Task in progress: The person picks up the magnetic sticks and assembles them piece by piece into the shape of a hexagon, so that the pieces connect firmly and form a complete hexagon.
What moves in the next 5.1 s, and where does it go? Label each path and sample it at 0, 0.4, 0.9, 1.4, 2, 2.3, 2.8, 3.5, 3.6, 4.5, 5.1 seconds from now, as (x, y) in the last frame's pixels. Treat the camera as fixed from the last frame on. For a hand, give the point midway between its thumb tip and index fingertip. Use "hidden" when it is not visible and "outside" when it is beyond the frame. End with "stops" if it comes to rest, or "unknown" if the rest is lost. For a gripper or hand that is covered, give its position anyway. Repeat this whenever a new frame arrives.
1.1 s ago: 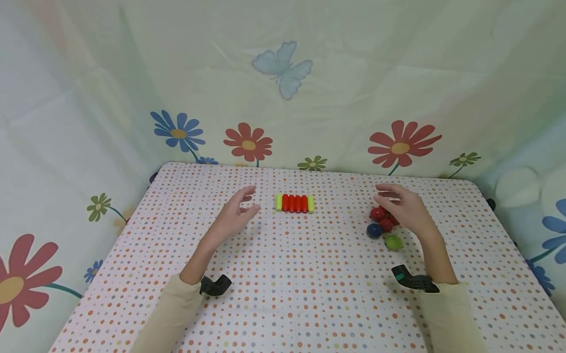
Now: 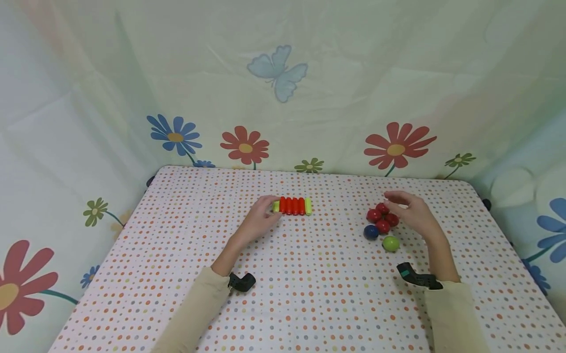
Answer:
yellow-green magnetic stick: (276, 206) (276, 206) (275, 205) (275, 203) (274, 203) (273, 203) (259, 195) (256, 196) (259, 198) (267, 208) (285, 217)
red magnetic ball: (382, 209) (382, 209) (381, 209) (382, 206) (382, 206) (383, 206) (394, 197) (361, 190) (344, 198) (325, 212) (308, 216)
left hand: (293, 206) (292, 207) (289, 208) (288, 211) (288, 210) (282, 207) (267, 195) (266, 195) (268, 196) (278, 209) (295, 217)
right hand: (398, 197) (397, 199) (392, 204) (395, 204) (395, 203) (396, 202) (407, 190) (374, 185) (358, 190) (341, 205) (324, 211)

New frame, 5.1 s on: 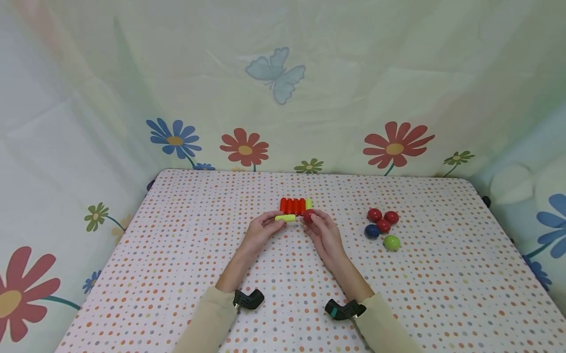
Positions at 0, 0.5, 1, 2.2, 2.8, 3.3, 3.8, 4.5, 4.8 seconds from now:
yellow-green magnetic stick: (286, 218) (286, 220) (287, 221) (286, 220) (279, 220) (279, 223) (279, 223) (278, 225) (278, 228)
red magnetic ball: (309, 217) (304, 220) (303, 221) (301, 220) (296, 223) stops
right hand: (324, 211) (319, 215) (317, 217) (316, 216) (310, 221) stops

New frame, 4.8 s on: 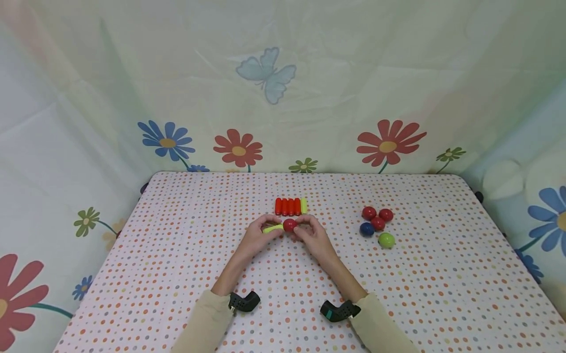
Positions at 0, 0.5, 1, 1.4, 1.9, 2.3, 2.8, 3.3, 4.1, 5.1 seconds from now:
yellow-green magnetic stick: (304, 206) (304, 206) (304, 206) (304, 206) (304, 206) (304, 206) (303, 207) (307, 207) (308, 206) (287, 219)
red magnetic ball: (289, 226) (287, 227) (286, 227) (284, 227) (277, 223) (275, 224) (272, 224) stops
right hand: (307, 223) (305, 226) (306, 226) (305, 226) (305, 225) (308, 221) (315, 211) (317, 211) (324, 209) (305, 218)

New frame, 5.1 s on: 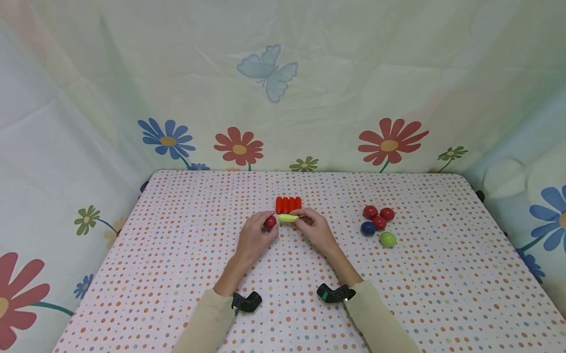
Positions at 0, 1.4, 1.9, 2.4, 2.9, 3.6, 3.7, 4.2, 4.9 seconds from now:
yellow-green magnetic stick: (288, 218) (279, 224) stops
right hand: (306, 217) (305, 217) (306, 218) (306, 217) (308, 215) (346, 193) (359, 192) (375, 195) (376, 204)

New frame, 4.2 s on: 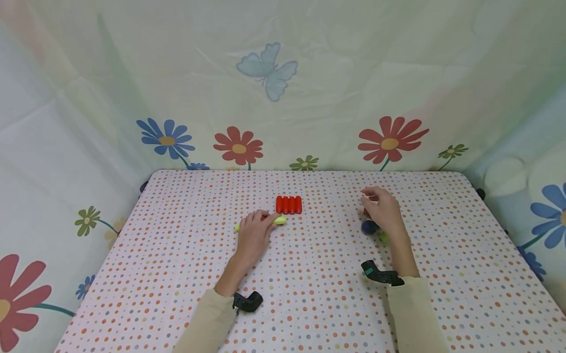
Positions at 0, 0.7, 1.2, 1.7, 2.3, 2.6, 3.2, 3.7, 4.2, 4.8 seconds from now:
red magnetic ball: (367, 211) (367, 206) (365, 206) (363, 199) (348, 198) (339, 198) (316, 209) (308, 216) (297, 222) (296, 222)
right hand: (375, 193) (376, 203) (374, 205) (367, 196) (356, 193) (347, 195) (324, 208) (316, 215) (306, 222) (305, 222)

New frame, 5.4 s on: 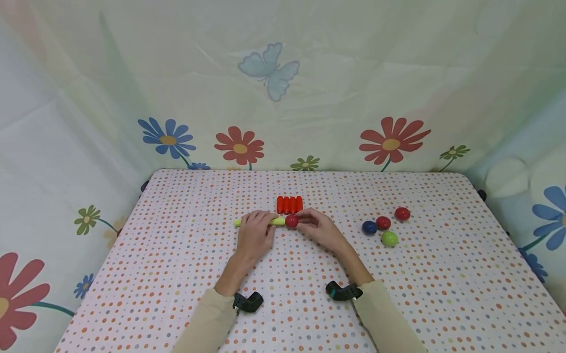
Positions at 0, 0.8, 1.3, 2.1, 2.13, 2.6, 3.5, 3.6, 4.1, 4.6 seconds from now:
yellow-green magnetic stick: (238, 223) (237, 230) (235, 230) (234, 234) (234, 234) (234, 235) (231, 235) stops
red magnetic ball: (292, 222) (289, 223) (287, 224) (285, 231) (285, 231) (284, 227) (280, 226) stops
left hand: (289, 220) (293, 222) (292, 222) (292, 218) (294, 219) (299, 226) stops
right hand: (309, 220) (309, 222) (308, 222) (315, 214) (315, 213) (310, 216) (314, 215) (316, 214) (323, 215) (321, 211)

